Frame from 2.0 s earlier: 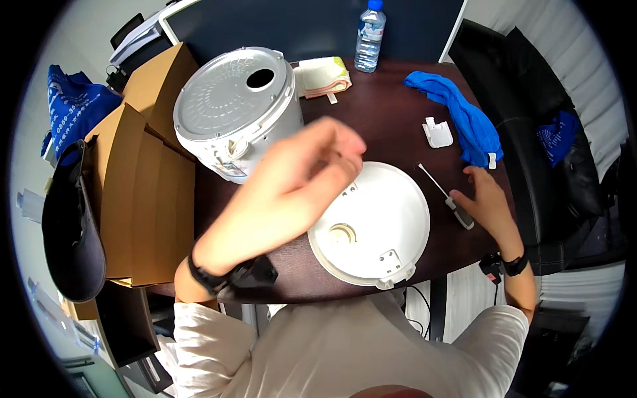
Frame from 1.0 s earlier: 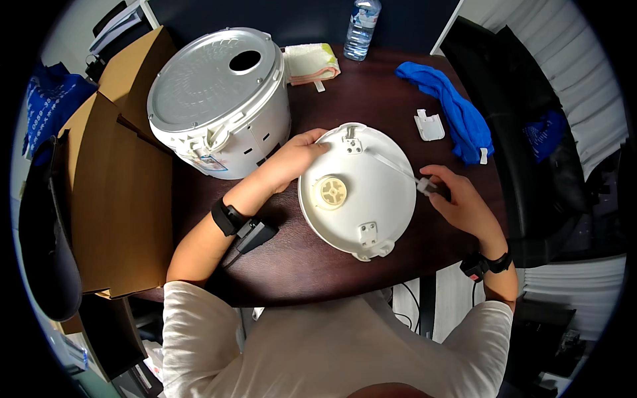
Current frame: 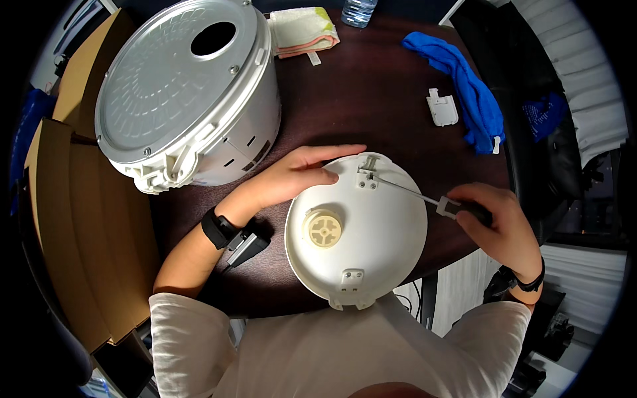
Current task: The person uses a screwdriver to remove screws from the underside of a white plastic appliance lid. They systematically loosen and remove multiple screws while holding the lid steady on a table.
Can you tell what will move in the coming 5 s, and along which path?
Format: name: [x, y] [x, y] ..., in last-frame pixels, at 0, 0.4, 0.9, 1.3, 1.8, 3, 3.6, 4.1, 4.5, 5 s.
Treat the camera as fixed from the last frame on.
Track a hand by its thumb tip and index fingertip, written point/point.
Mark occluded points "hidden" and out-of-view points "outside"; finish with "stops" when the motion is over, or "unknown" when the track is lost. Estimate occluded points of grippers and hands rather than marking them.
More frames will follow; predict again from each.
grey and white screwdriver: [439, 204] [430, 199] [423, 188] [425, 175] [426, 175] [410, 175] [411, 175] [423, 174] [421, 177] [417, 185]
right hand: [463, 217]/[454, 195] [450, 211]/[452, 198] [445, 203]/[444, 192] [453, 179]/[442, 166] [459, 168]/[470, 162] [447, 148]/[459, 134] [470, 192]/[451, 155] [468, 169]/[476, 146] [469, 171]/[478, 150] [466, 191]/[471, 169]

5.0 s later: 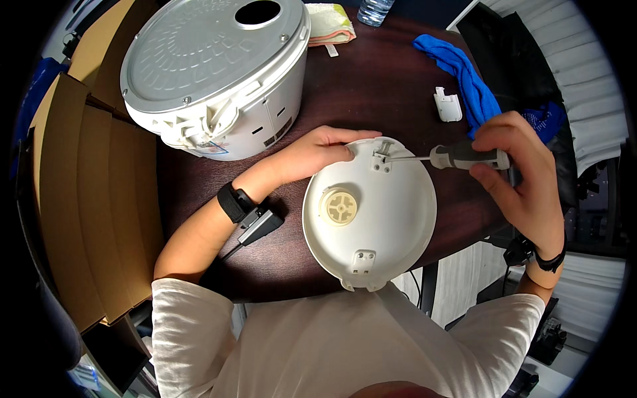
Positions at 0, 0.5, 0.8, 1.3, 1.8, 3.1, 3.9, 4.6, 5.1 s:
grey and white screwdriver: [436, 157] [438, 155] [437, 156] [431, 170] [428, 168] [439, 147] [428, 139] [419, 107] [408, 136]
right hand: [476, 169]/[481, 146] [479, 166]/[484, 143] [478, 167]/[483, 145] [456, 204]/[464, 166] [472, 181]/[460, 145] [483, 141]/[479, 98] [462, 122]/[462, 97] [430, 67]/[437, 45] [450, 118]/[423, 84]

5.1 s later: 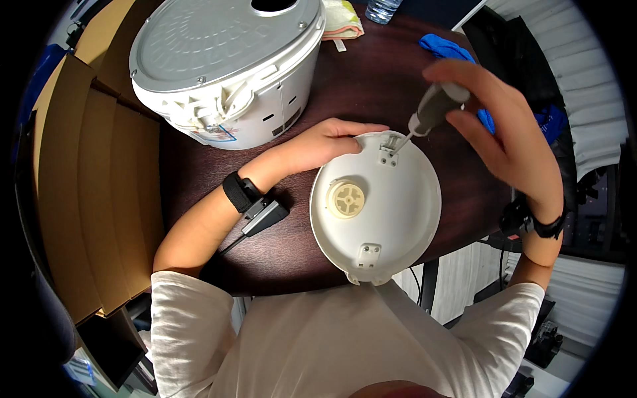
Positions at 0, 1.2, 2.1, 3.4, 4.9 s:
grey and white screwdriver: [418, 126] [445, 173] [441, 141] [460, 148] [444, 132]
right hand: [459, 111]/[434, 76] [496, 200]/[498, 167] [479, 124]/[485, 124] [498, 124]/[508, 137] [485, 125]/[485, 87]

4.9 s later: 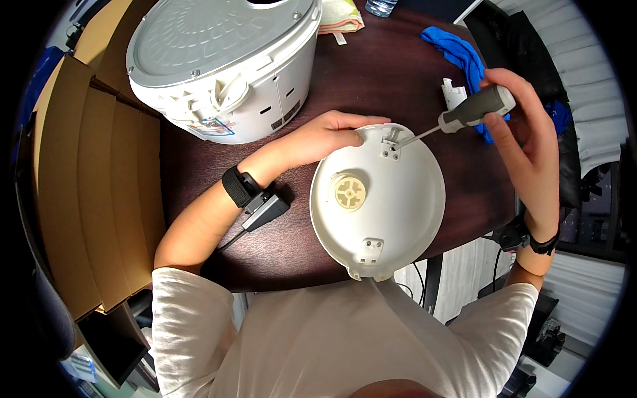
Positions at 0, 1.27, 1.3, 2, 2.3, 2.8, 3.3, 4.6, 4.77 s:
grey and white screwdriver: [447, 123] [474, 129] [478, 130] [464, 152] [461, 148] [475, 101] [471, 95] [455, 137] [456, 137]
right hand: [488, 116]/[488, 77] [518, 124]/[526, 112] [525, 124]/[529, 112] [400, 157]/[401, 145] [397, 153]/[399, 145] [463, 102]/[464, 99] [461, 95]/[463, 93] [495, 104]/[492, 102] [497, 104]/[493, 103]

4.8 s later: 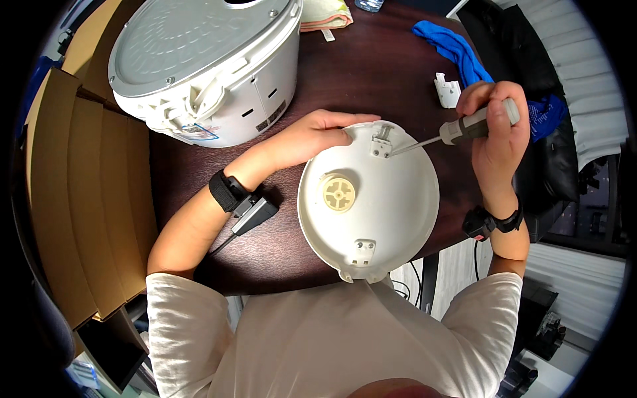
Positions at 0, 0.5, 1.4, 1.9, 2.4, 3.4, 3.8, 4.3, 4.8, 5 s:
grey and white screwdriver: [447, 134] [445, 109] [437, 121] [446, 126] [453, 148] [450, 169] [450, 163] [449, 152] [445, 144] [438, 147]
right hand: [490, 100]/[486, 99] [461, 72]/[474, 82] [458, 88]/[475, 92] [469, 104]/[484, 98] [472, 128]/[496, 131] [467, 180]/[484, 169] [472, 155]/[482, 145] [483, 133]/[507, 135] [479, 143]/[482, 107] [479, 148]/[480, 115]

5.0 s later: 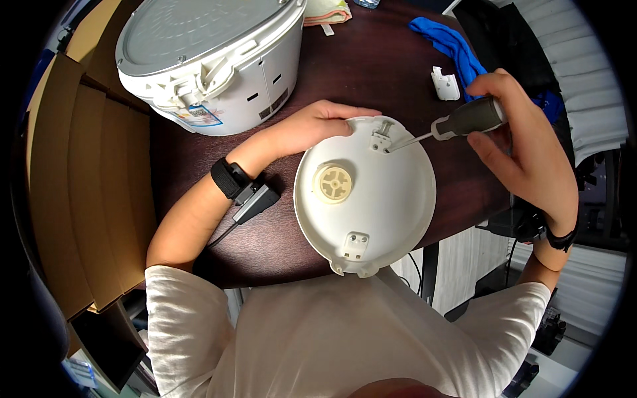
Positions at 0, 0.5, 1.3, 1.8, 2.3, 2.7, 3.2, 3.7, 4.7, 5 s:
grey and white screwdriver: [439, 129] [444, 117] [455, 130] [447, 126] [445, 140] [439, 137] [447, 131] [448, 127] [435, 94] [423, 102]
right hand: [479, 131]/[478, 98] [467, 103]/[482, 87] [479, 109]/[504, 116] [470, 111]/[492, 102] [474, 130]/[489, 116] [471, 134]/[475, 99] [475, 121]/[490, 106] [475, 114]/[488, 102] [452, 72]/[454, 57] [443, 91]/[437, 61]

